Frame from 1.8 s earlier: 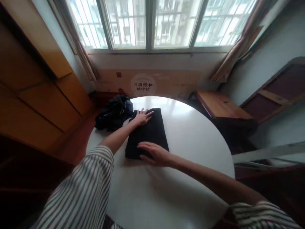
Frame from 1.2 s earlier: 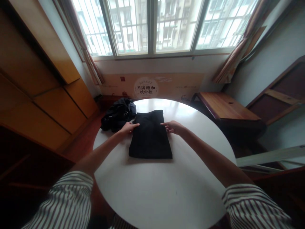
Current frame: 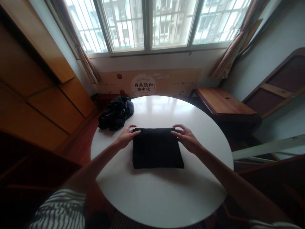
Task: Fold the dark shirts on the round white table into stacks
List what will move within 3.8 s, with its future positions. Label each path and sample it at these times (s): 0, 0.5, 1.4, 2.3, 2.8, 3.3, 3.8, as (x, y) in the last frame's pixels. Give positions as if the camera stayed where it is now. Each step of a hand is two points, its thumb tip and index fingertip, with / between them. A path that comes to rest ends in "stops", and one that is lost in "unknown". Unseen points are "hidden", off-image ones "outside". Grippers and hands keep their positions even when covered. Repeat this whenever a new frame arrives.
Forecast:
folded plain black shirt: (157, 148) (156, 143) (154, 138) (154, 138) (157, 123) (158, 145) (159, 147)
left hand: (142, 131)/(137, 126) (142, 129)/(135, 125) (140, 127)/(136, 121) (144, 132)/(143, 127) (144, 138)/(149, 135) (145, 135)/(143, 129) (150, 132)/(152, 128)
right hand: (172, 133)/(174, 128) (170, 129)/(172, 123) (168, 127)/(170, 122) (164, 133)/(164, 128) (178, 137)/(169, 135) (166, 131)/(169, 125) (165, 131)/(162, 126)

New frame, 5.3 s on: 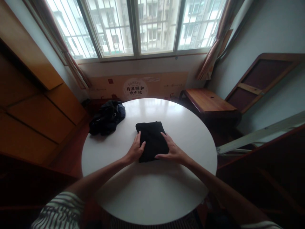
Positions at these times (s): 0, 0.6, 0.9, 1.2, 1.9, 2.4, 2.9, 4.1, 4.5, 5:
folded plain black shirt: (152, 141) (192, 129) (195, 128) (192, 128) stops
black polo shirt with white sleeve stripes: (106, 119) (106, 119) (106, 119) (106, 119) (106, 119) (106, 110) (142, 128) (158, 151) (148, 141) (153, 147)
left hand: (145, 141)/(141, 131) (180, 128)/(174, 121) (188, 130)/(187, 122) (194, 136)/(193, 130) (141, 122)/(142, 118) (98, 87)/(99, 88) (169, 143)/(175, 140) (144, 141)/(142, 133) (129, 115)/(130, 107) (147, 136)/(148, 126)
right hand: (158, 156)/(160, 133) (197, 141)/(193, 130) (199, 138)/(196, 126) (180, 121)/(176, 116) (164, 130)/(163, 132) (159, 137)/(159, 141) unknown

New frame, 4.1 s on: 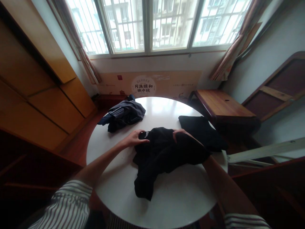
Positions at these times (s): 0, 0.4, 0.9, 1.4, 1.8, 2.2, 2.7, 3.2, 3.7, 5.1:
black polo shirt with white sleeve stripes: (162, 153) (153, 142) (157, 148) (154, 144) (148, 134) (157, 147) (157, 141) (156, 142) (151, 148) (151, 148)
crumpled grey and navy garment: (123, 114) (123, 114) (123, 114) (123, 114) (123, 114) (123, 114) (123, 114) (123, 114) (118, 113) (116, 113)
left hand: (149, 142)/(147, 133) (135, 114)/(136, 105) (152, 137)/(153, 127) (138, 120)/(140, 118) (126, 104)/(130, 98) (103, 105)/(104, 105) (136, 92)/(136, 92) (127, 157)/(136, 155) (131, 125)/(131, 114) (136, 140)/(136, 139)
right hand: (178, 137)/(176, 140) (178, 137)/(170, 127) (169, 133)/(168, 131) (171, 132)/(169, 127) (170, 132)/(171, 129) (199, 130)/(198, 128) (170, 109)/(173, 106) (185, 180)/(176, 177) (151, 156)/(150, 151) (148, 196)/(141, 173)

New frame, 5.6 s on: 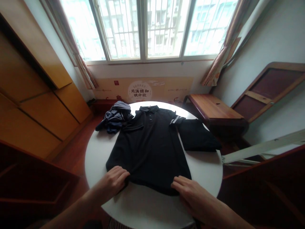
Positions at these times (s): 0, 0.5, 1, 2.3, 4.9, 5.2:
left hand: (123, 176)/(132, 177) (133, 157)/(137, 159) (145, 113)/(142, 110) (144, 173)/(146, 168) (153, 143)/(154, 135) (153, 143)/(154, 135)
right hand: (184, 195)/(174, 195) (171, 154)/(168, 156) (158, 110)/(160, 109) (178, 183)/(174, 164) (172, 113)/(176, 112) (181, 104)/(182, 102)

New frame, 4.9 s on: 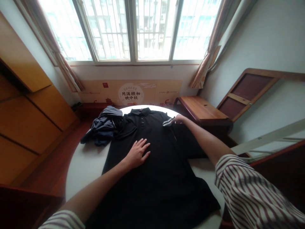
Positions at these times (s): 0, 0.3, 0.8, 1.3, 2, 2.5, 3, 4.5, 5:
right hand: (168, 118)/(171, 117) (175, 108)/(177, 106) (171, 112)/(170, 109) (165, 115)/(167, 116) (166, 111)/(166, 107) (176, 157)/(180, 152) (200, 173)/(196, 169) outside/(123, 196) (125, 228)/(124, 219)

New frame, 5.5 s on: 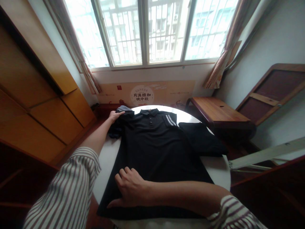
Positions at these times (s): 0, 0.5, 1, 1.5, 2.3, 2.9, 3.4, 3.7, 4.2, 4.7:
left hand: (123, 112)/(120, 113) (123, 110)/(123, 108) (139, 119)/(137, 117) (130, 113)/(129, 114) (129, 114)/(128, 114) (142, 113)/(142, 112) (141, 112)/(142, 110) (143, 111)/(145, 107) (136, 205)/(146, 186) (107, 201)/(125, 197)
right hand: (106, 211)/(119, 182) (115, 192)/(117, 186) (115, 197)/(117, 190) (157, 121)/(158, 123) (177, 115)/(178, 115) (162, 109)/(162, 109) (162, 109)/(162, 108) (161, 113)/(160, 110) (181, 195)/(172, 171) (211, 215)/(189, 203)

